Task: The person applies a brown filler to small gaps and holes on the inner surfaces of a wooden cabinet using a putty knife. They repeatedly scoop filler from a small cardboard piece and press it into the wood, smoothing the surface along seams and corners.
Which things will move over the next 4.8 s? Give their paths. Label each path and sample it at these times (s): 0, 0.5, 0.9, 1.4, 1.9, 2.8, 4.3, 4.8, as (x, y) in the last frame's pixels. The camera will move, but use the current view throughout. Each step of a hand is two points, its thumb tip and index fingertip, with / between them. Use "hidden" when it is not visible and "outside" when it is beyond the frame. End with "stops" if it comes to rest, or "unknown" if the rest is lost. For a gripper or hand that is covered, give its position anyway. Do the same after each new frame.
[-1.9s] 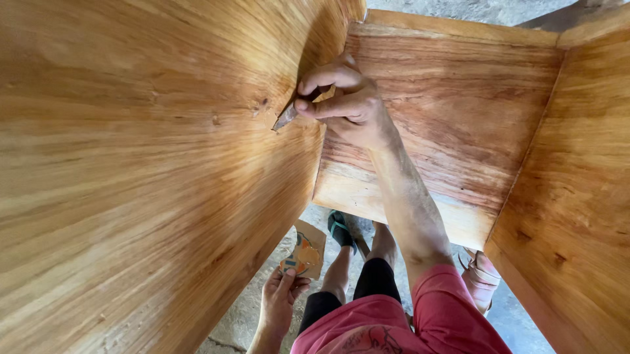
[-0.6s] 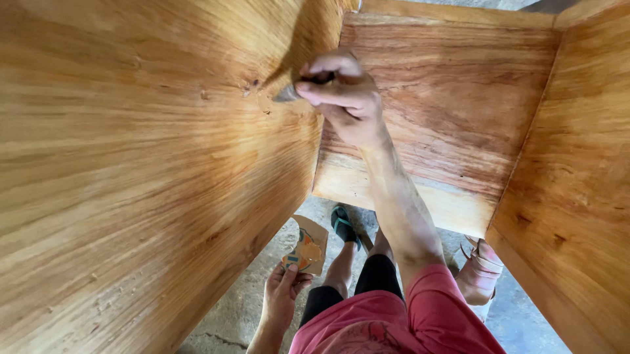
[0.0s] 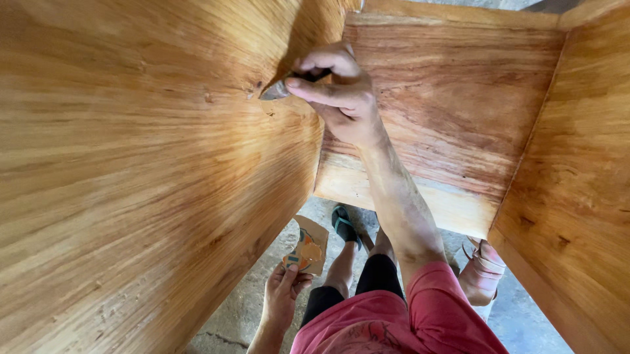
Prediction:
putty knife with dark handle: (289, 85) (292, 96) (291, 103) (291, 104) (279, 71) (297, 116) (299, 130) (289, 133)
right hand: (303, 96)/(292, 88) (303, 102)/(290, 107) (306, 107)/(290, 112) (299, 116)/(291, 114) (295, 80)/(281, 78) (306, 138)/(302, 120) (300, 151)/(299, 135) (304, 166)/(294, 140)

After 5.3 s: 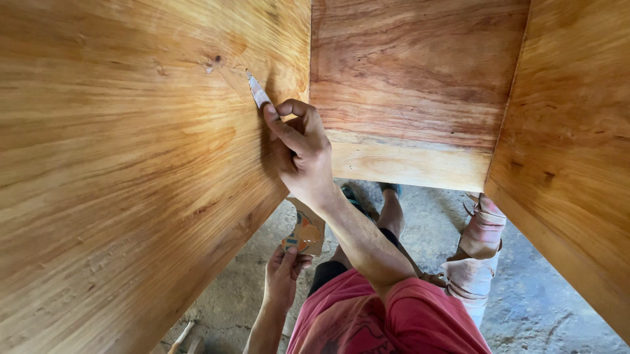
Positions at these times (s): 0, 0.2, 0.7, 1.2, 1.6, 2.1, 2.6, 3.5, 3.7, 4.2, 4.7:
putty knife with dark handle: (265, 104) (261, 106) (254, 101) (273, 118) (254, 116) (254, 108) (266, 139) (266, 139) (259, 135) (242, 125) (233, 120)
cardboard piece with brown filler: (307, 231) (307, 234) (306, 230) (305, 229) (303, 235) (302, 227) (294, 234) stops
right hand: (276, 131)/(265, 110) (282, 139)/(266, 114) (273, 134)/(263, 114) (281, 137)/(277, 117) (263, 139)/(261, 116) (266, 129)/(261, 104) (270, 153)/(268, 127) (267, 152)/(270, 127) (260, 149)/(262, 122) (242, 144)/(244, 113) (239, 144)/(236, 108)

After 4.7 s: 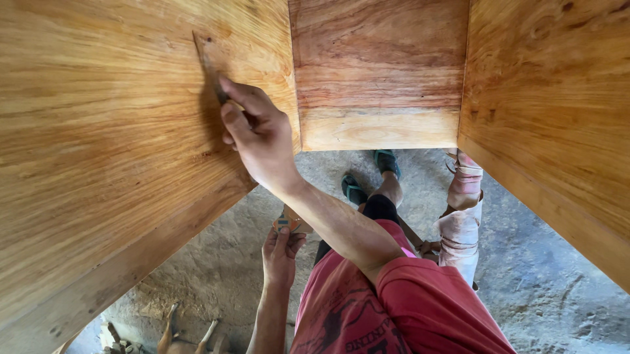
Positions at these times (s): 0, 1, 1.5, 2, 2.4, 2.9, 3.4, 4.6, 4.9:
putty knife with dark handle: (219, 91) (254, 119) (234, 106) (252, 121) (261, 104) (264, 91) (298, 124) (240, 82) (235, 77)
cardboard piece with brown filler: (291, 218) (290, 216) (290, 217) (291, 218) (294, 210) (292, 208) (276, 214) (266, 218) (267, 218)
left hand: (284, 228)/(289, 221) (284, 227)/(288, 219) (284, 228)/(289, 221) (284, 228)/(288, 220) (283, 229)/(288, 222) (281, 229)/(286, 223) (267, 239)/(272, 229) (256, 242)/(261, 234) (257, 242)/(261, 233)
right hand: (225, 111)/(222, 82) (257, 124)/(253, 105) (237, 113)/(234, 90) (255, 123)/(248, 103) (265, 113)/(262, 93) (265, 87)/(259, 71) (300, 129)/(298, 98) (255, 105)/(245, 78) (252, 107)/(232, 82)

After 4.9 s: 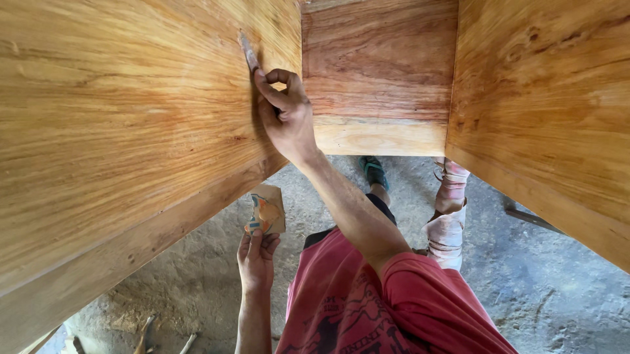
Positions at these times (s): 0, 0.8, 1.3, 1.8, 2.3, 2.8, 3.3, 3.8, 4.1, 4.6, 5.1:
putty knife with dark handle: (256, 70) (265, 85) (247, 84) (242, 81) (236, 80) (260, 93) (260, 90) (267, 94) (242, 94) (262, 108) (270, 108)
right hand: (266, 97)/(254, 73) (267, 103)/(268, 82) (248, 97)/(249, 73) (244, 100)/(245, 74) (242, 105)/(241, 76) (266, 107)/(262, 89) (265, 103)/(260, 84) (273, 106)/(269, 86) (253, 115)/(248, 89) (266, 118)/(260, 100) (274, 113)/(270, 95)

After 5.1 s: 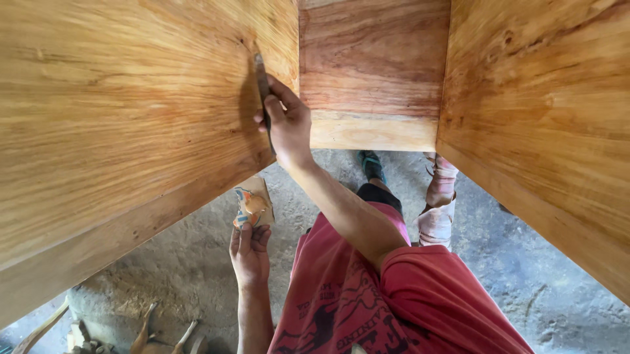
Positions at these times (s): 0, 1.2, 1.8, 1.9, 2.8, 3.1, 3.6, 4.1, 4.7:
putty knife with dark handle: (265, 94) (215, 315) (214, 341) (207, 316) hidden hidden hidden hidden hidden
cardboard piece with brown filler: (253, 204) (180, 278) (185, 274) (182, 273) (172, 263) (170, 266) (184, 253) (184, 252) (183, 248)
left hand: (244, 226)/(248, 217) (179, 311)/(188, 292) (185, 305)/(191, 289) (185, 301)/(190, 287) (181, 295)/(183, 280) (175, 294)/(180, 280) (187, 285)/(192, 269) stops
right hand: (269, 99)/(265, 80) (241, 322)/(216, 322) (228, 343)/(214, 343) (219, 321)/(210, 315) unknown

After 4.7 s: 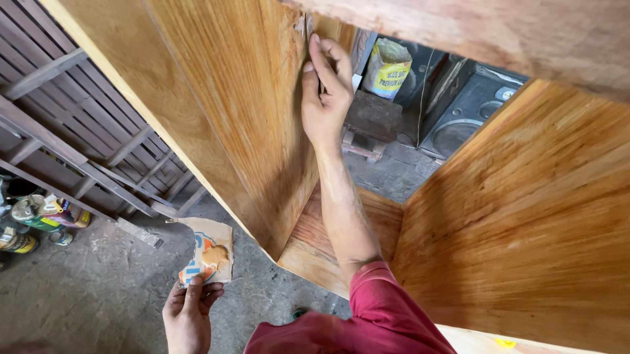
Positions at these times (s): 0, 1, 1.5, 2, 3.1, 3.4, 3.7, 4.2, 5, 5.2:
putty knife with dark handle: (308, 47) (316, 61) (327, 64) (313, 68) hidden hidden hidden hidden (334, 69) (310, 80)
right hand: (310, 66)/(312, 39) (311, 77)/(318, 50) (324, 82)/(331, 57) (314, 77)/(315, 53) (319, 76)/(324, 58) (313, 78)/(312, 65) (310, 82)/(315, 64) (323, 81)/(325, 68) (331, 82)/(332, 59) (317, 95)/(315, 70)

